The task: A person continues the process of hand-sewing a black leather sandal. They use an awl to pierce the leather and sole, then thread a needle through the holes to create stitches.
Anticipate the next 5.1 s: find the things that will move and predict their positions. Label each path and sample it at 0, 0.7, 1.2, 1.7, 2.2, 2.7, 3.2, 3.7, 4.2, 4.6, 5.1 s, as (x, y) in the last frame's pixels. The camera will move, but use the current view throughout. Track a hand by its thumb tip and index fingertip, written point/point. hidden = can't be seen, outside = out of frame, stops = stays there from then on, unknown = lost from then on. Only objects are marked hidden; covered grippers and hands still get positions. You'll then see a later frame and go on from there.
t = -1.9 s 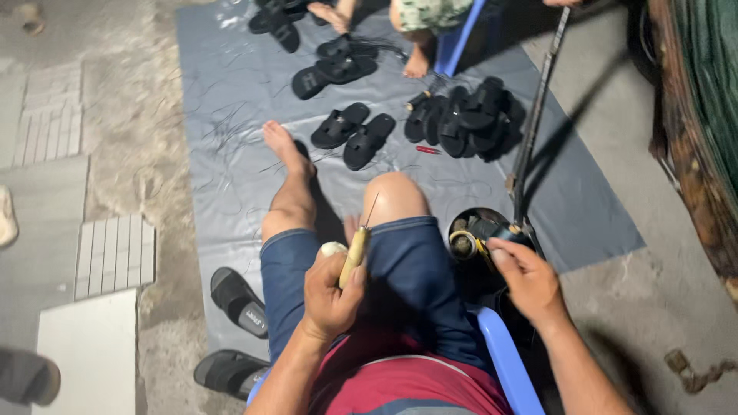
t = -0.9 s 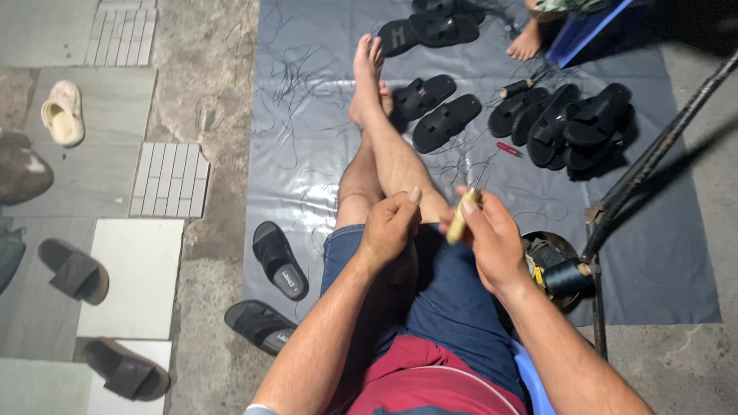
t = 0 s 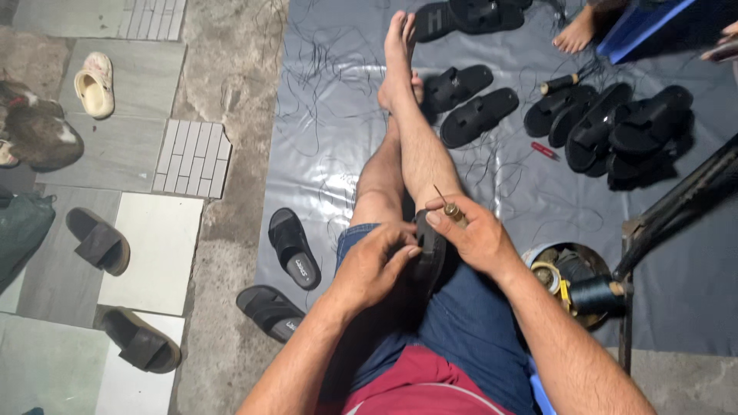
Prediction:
wooden-handled awl: (453, 212) (452, 214) (448, 213) (450, 214) (475, 226) (483, 249) (491, 255) (494, 255) (495, 253) (487, 257) hidden
black leather sandal: (422, 263) (417, 254) (419, 258) (413, 264) (422, 251) (429, 246) (432, 245) (433, 245) (436, 242) (434, 243) (435, 251)
left hand: (420, 250)/(420, 247) (421, 278)/(412, 226) (419, 250)/(417, 253) (331, 269)/(344, 270) (437, 269)/(426, 246) (443, 260)/(437, 255) (446, 259)/(440, 249) (449, 259)/(445, 252) (455, 257)/(455, 255) (451, 260)/(453, 255) (423, 282)/(423, 258)
right hand: (425, 213)/(428, 201) (425, 218)/(427, 206) (425, 217)/(427, 204) (425, 216)/(427, 206) (462, 230)/(456, 215) (470, 262)/(455, 247) (477, 267)/(463, 254) (487, 264)/(467, 253) (489, 261)/(472, 250) (478, 263)/(464, 253) (473, 269)/(457, 255)

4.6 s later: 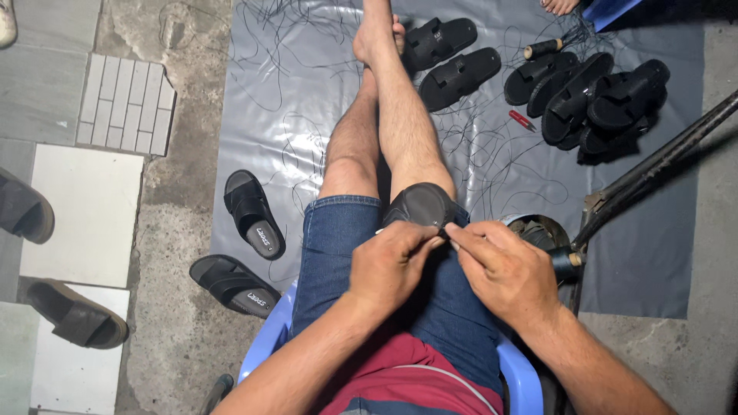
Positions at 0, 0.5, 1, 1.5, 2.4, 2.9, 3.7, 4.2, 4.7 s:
wooden-handled awl: (475, 239) hidden hidden hidden (477, 250) (461, 263) (463, 264) (467, 257) (469, 249)
black leather sandal: (417, 221) (421, 230) (415, 230) (417, 236) (405, 242) (406, 244) (395, 251) (398, 282) (400, 257)
left hand: (436, 241)/(438, 235) (405, 265)/(406, 239) (404, 256)/(407, 247) (415, 246)/(418, 231) (389, 244)/(381, 223) (396, 280)/(389, 241) (373, 281)/(381, 278) (343, 351)/(364, 352) (355, 243)/(379, 236)
right hand: (464, 245)/(451, 233) (461, 252)/(445, 237) (455, 254)/(437, 238) (450, 258)/(434, 242) (440, 254)/(437, 238) (428, 264)/(416, 260) (438, 264)/(435, 230) (445, 254)/(447, 251) (448, 251)/(441, 243)

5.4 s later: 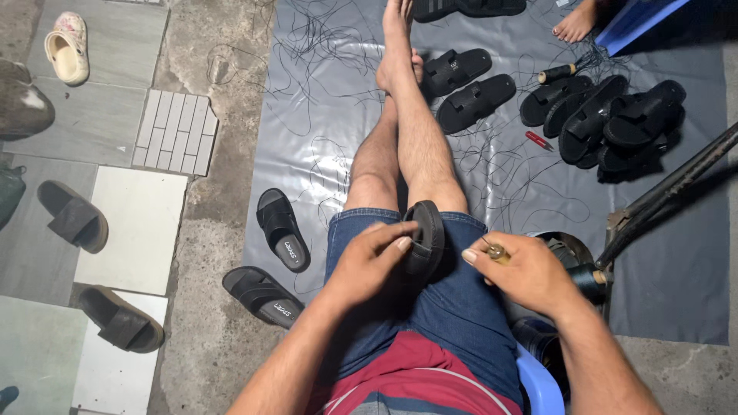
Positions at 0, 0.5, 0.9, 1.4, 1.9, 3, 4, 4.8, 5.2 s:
wooden-handled awl: (496, 252) (485, 249) (476, 246) hidden hidden (525, 250) (452, 262) (480, 256) (484, 258)
black leather sandal: (417, 249) (409, 256) (419, 239) (433, 231) (434, 226) (432, 239) (419, 237) (414, 251) (419, 243)
left hand: (408, 241)/(418, 225) (255, 221)/(242, 222) (429, 258)/(426, 244) (455, 248)/(455, 241) (456, 241)/(457, 236) (440, 245)/(457, 229) (424, 262)/(417, 233) (396, 289)/(411, 296) (433, 262)/(429, 234)
right hand: (473, 257)/(470, 258) (488, 254)/(465, 234) (470, 263)/(448, 248) (486, 257)/(467, 243) (479, 243)/(467, 230) (534, 282)/(495, 246) (432, 257)/(421, 249) (452, 251)/(448, 246) (462, 254)/(452, 246)

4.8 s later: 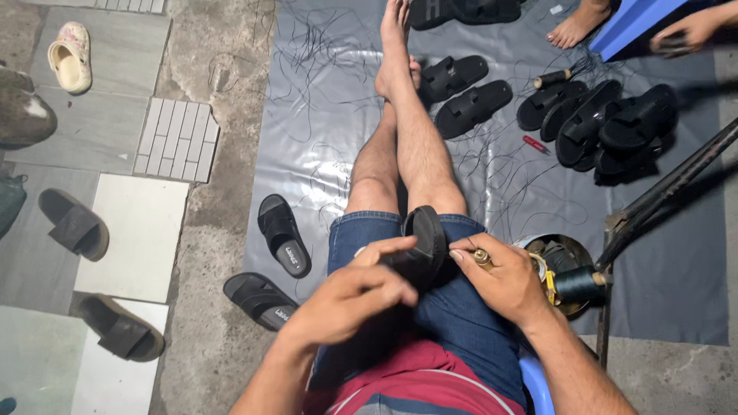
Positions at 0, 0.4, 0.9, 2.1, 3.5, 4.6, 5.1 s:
wooden-handled awl: (482, 257) (485, 258) (483, 264) (481, 241) hidden (483, 249) (488, 247)
black leather sandal: (417, 251) (422, 244) (421, 230) (422, 233) (432, 233) (424, 239) (421, 250)
left hand: (400, 288)/(415, 295) (435, 263)/(431, 236) (444, 277)/(451, 243) (438, 250)/(438, 243) (447, 256)/(450, 253) (428, 255)/(426, 229) (417, 264)/(417, 240)
right hand: (454, 253)/(450, 248) (464, 256)/(454, 247) (455, 267)/(455, 272) (475, 257)/(453, 245) (472, 257)/(457, 245) (448, 250)/(445, 241) (457, 248)/(455, 250)

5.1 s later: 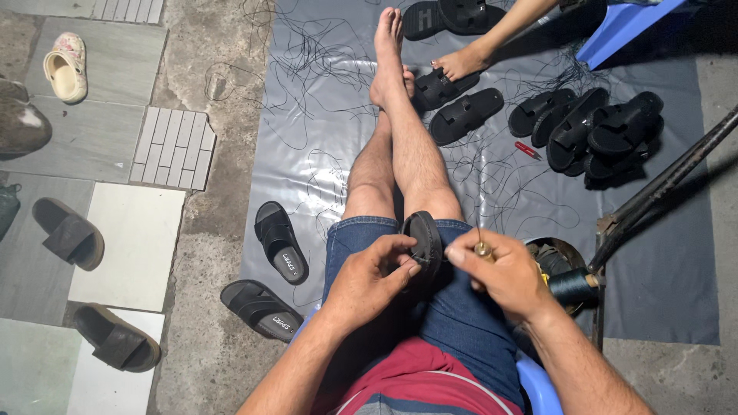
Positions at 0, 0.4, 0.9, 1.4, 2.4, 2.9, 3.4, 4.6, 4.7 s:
wooden-handled awl: (482, 249) (449, 269) (691, 213) (476, 248) (463, 219) (537, 203) (452, 370) outside outside
black leather sandal: (417, 254) (414, 251) (412, 261) (425, 263) (443, 267) (452, 219) (198, 322) (126, 306) (129, 291)
left hand: (413, 267)/(413, 243) (405, 273)/(401, 244) (379, 266)/(384, 256) (397, 322)/(409, 340) (450, 284)/(459, 262) (353, 314)/(376, 327) outside/(213, 347) outside/(210, 363) outside/(212, 346)
right hand: (452, 251)/(450, 253) (430, 264)/(419, 257) outside/(736, 143) (456, 250)/(456, 244) (434, 229)/(442, 227) (508, 210)/(508, 153) outside/(315, 263) outside/(334, 334) outside/(341, 350)

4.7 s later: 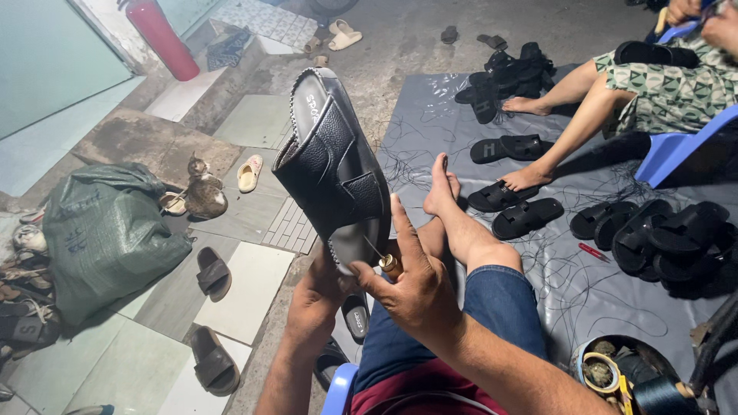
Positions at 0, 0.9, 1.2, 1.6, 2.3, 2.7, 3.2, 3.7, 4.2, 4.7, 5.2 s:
wooden-handled awl: (390, 265) (433, 264) (443, 259) (474, 230) (517, 256) (511, 252) (527, 266) (527, 267) (527, 267) (528, 267) (513, 256)
black leather sandal: (332, 171) (404, 238) (432, 294) (455, 279) (467, 249) (463, 245) (477, 248) (472, 244) (468, 235) (470, 243) (464, 244)
left hand: (349, 279)/(336, 233) (416, 296)/(426, 297) (440, 329)/(453, 327) (381, 285)/(389, 296) (478, 265)/(472, 259) (475, 259)/(473, 255) (498, 261)/(496, 260) (491, 257)/(491, 257) (473, 253)/(477, 252) (482, 257)/(494, 251) (467, 270)/(468, 239)
right hand: (352, 270)/(396, 202) (417, 268)/(435, 220) (439, 271)/(450, 282) (463, 238)/(480, 247) (515, 267)/(491, 253) (509, 264)/(485, 252) (526, 280)/(513, 264) (507, 252)/(499, 246) (500, 256)/(489, 246) (522, 288)/(492, 263) (487, 256)/(484, 256)

